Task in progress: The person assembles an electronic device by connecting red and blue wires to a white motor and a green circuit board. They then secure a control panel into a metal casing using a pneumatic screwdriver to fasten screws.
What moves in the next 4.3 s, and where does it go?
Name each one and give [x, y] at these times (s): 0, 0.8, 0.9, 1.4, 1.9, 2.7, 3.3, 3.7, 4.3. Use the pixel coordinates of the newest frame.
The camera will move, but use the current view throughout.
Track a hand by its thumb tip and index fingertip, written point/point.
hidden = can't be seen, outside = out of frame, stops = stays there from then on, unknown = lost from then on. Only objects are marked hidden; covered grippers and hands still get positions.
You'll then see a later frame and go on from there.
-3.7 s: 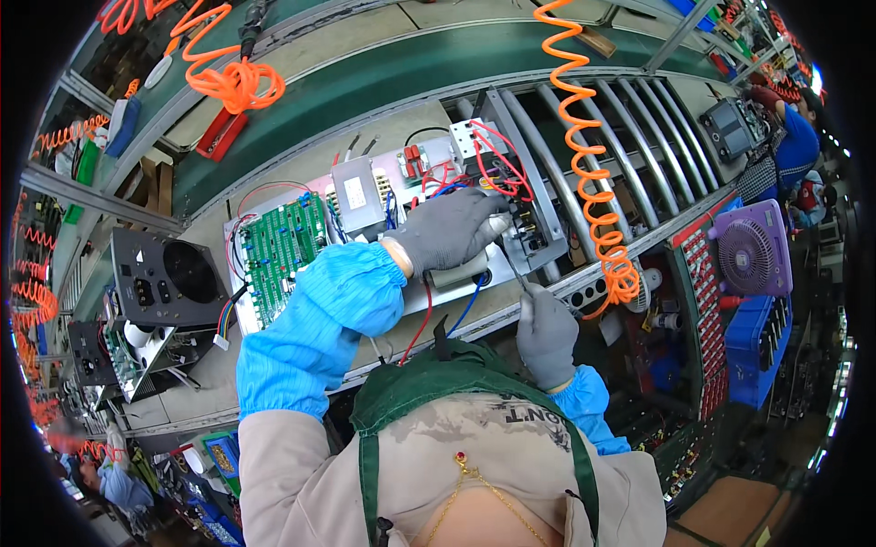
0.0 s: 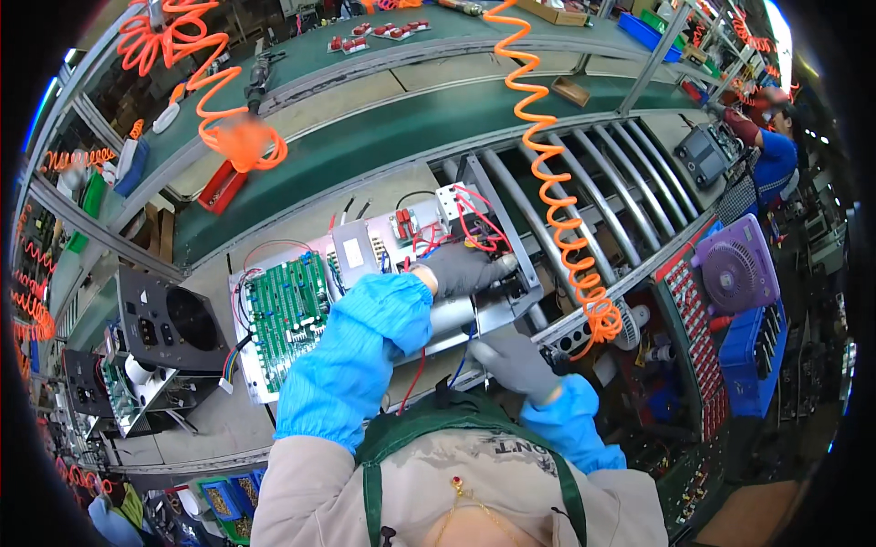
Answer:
small steel wrench: [485, 358] [501, 363] [504, 364] [499, 325] [488, 325] [487, 324] [485, 322] [479, 310] [482, 320]
left hand: [515, 258]/[500, 261] [516, 258]/[503, 260] [513, 254]/[499, 258] [518, 259]/[504, 258] [515, 255]/[497, 263] [517, 252]/[502, 258] [503, 268]/[479, 283] stops
right hand: [479, 347]/[479, 351] [487, 338]/[476, 352] [488, 340]/[483, 351] [501, 335]/[486, 349] [486, 348]/[480, 350] [486, 352]/[491, 354] [483, 355]/[481, 347] [485, 340]/[474, 328] [487, 339]/[482, 349]

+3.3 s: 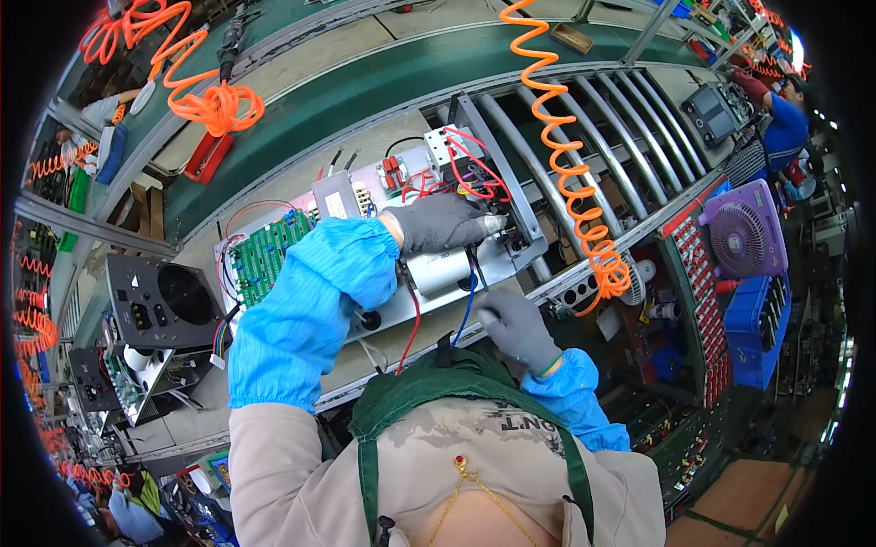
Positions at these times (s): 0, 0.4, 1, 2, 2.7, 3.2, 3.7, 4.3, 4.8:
right hand: [482, 314]/[479, 306] [483, 299]/[471, 286] [486, 298]/[480, 308] [463, 283]/[483, 301] [477, 305]/[487, 308] [491, 306]/[499, 310] [465, 286]/[476, 286] [500, 323]/[491, 314] [502, 327]/[495, 308]

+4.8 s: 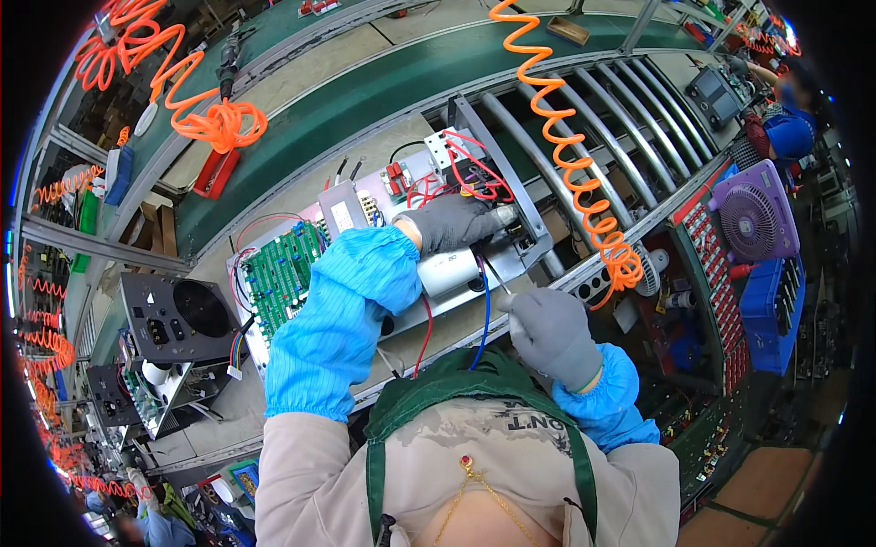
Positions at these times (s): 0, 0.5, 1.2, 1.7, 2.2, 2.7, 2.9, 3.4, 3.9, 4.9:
small steel wrench: [498, 280] [502, 272] [492, 255] [521, 265] [329, 522] [324, 526] [322, 528] [316, 533] hidden hidden
thick red wire: [430, 324] [430, 324] [430, 324] [430, 324] [430, 324] [430, 324] [430, 324] [430, 324] [430, 324] [445, 292]
thick blue wire: [487, 317] [487, 317] [487, 317] [487, 317] [487, 317] [487, 317] [487, 317] [487, 317] [486, 313] [506, 255]
left hand: [512, 211]/[493, 233] [514, 211]/[494, 232] [511, 212]/[496, 219] [496, 316]/[491, 267] [349, 500]/[354, 499] [362, 519]/[362, 520] [359, 522]/[357, 524] [315, 510]/[302, 510] [408, 417]/[403, 403] [469, 289]/[470, 275]
right hand: [516, 324]/[507, 305] [519, 302]/[509, 287] [511, 259]/[503, 243] [531, 276]/[511, 262] [527, 171]/[501, 139] [553, 183]/[521, 153] [537, 166]/[515, 142] [517, 297]/[532, 272] [478, 323]/[465, 322] [487, 256]/[493, 243]

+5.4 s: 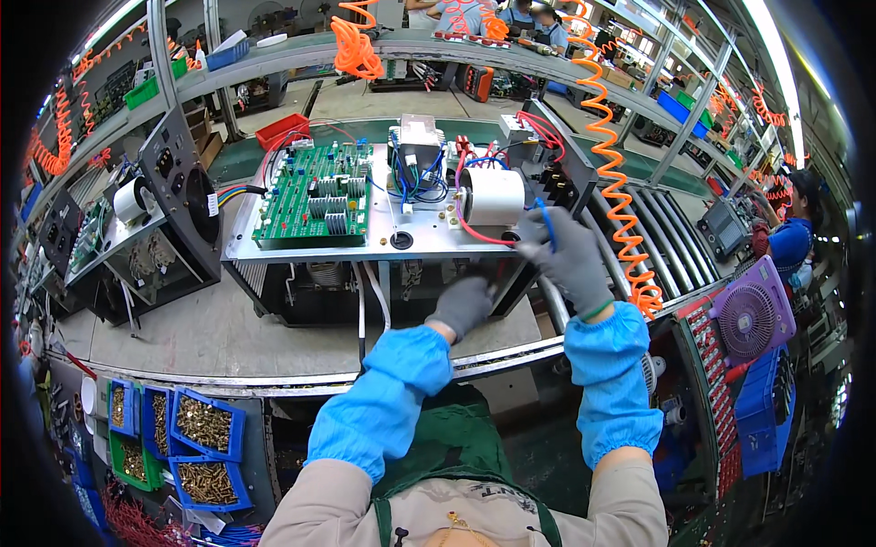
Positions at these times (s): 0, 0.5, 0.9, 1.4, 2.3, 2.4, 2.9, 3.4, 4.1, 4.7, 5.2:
thick blue wire: [546, 222] [543, 224] [508, 197] [537, 209] [530, 222] [521, 221] [519, 224] stops
grayish-white cable with black end: [382, 301] [382, 301] [382, 301] [382, 301] [382, 301] [382, 301] [382, 301] [382, 301] [377, 302] [384, 350] [361, 341]
white cable with black end: [361, 306] [361, 306] [361, 306] [361, 306] [361, 306] [361, 306] [361, 306] [361, 306] [353, 304] [327, 305] [327, 305]
left hand: [497, 289]/[484, 292] [504, 277]/[492, 287] [502, 266]/[500, 271] [510, 278]/[502, 278] [501, 292]/[498, 291] [501, 278]/[500, 274] [503, 303]/[492, 299] [500, 313]/[492, 308] [362, 361]/[379, 325] [348, 324]/[363, 314] [364, 353]/[365, 335]
right hand: [526, 242]/[534, 226] [531, 241]/[526, 234] [513, 230]/[520, 219] [519, 230]/[530, 222] [523, 244]/[530, 236] [515, 245]/[523, 238] [526, 228]/[528, 189] [521, 237]/[533, 199] [391, 335]/[382, 340] [428, 353]/[409, 376] [395, 343]/[395, 336]

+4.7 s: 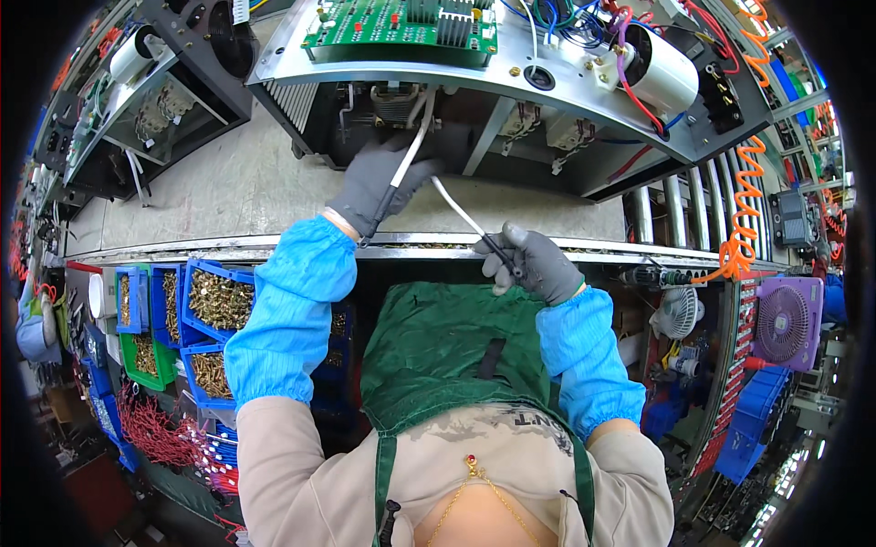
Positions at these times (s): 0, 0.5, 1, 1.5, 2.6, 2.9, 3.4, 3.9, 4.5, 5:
grayish-white cable with black end: [461, 213] [430, 195] [372, 125] [524, 175] [510, 158] [510, 158] [510, 158] hidden hidden hidden
white cable with black end: [405, 164] [405, 164] [405, 164] [405, 164] [460, 150] [431, 147] [403, 140] [397, 123] hidden hidden
left hand: [417, 173]/[437, 163] [430, 211]/[434, 189] [431, 158]/[435, 147] [495, 145]/[425, 104] [471, 185]/[484, 143] [442, 193]/[455, 167] [423, 194]/[431, 178] [426, 164]/[437, 142] [476, 158]/[446, 117] [488, 145]/[451, 106]
right hand: [511, 225]/[480, 248] [473, 206]/[472, 196] [478, 166]/[484, 165] [557, 213]/[563, 212] [519, 224]/[517, 209] [482, 236]/[478, 219] [470, 200]/[472, 186] [481, 167]/[486, 162] [489, 170]/[494, 162] [525, 186]/[533, 182]

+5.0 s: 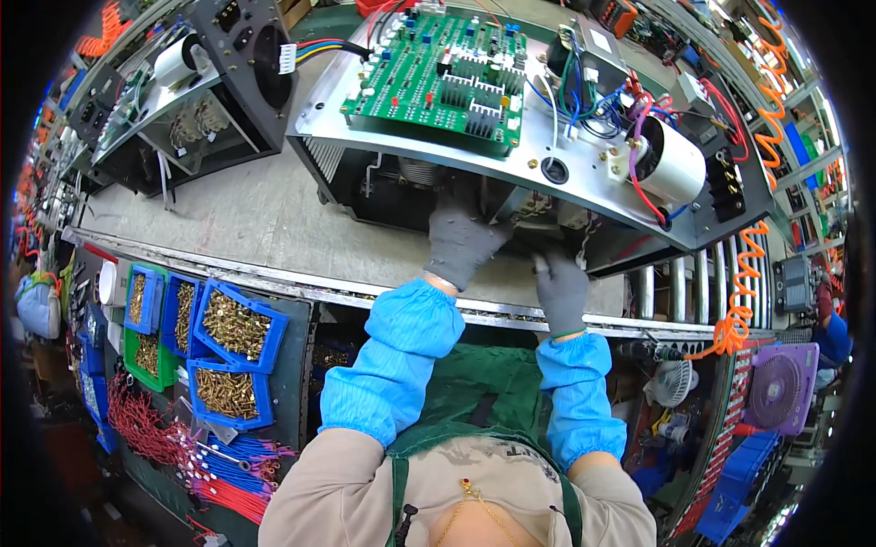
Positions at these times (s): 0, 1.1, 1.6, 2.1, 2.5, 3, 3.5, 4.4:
twisted red wire with connector: hidden hidden hidden [109, 442] [157, 391] [433, 258] [376, 241] [455, 259]
left hand: [506, 218]/[476, 177] [514, 227]/[489, 218] [141, 401]/[132, 408] [79, 444]/[85, 438] [121, 435]/[136, 412] [341, 306]/[374, 282] [208, 318]/[255, 212] [434, 258]/[453, 237]
right hand: [535, 258]/[543, 254] [535, 228]/[545, 209] [543, 244]/[542, 233] [507, 258]/[500, 255] [387, 352]/[368, 281] [525, 266]/[522, 242] [528, 237]/[536, 224] [530, 259]/[535, 237]

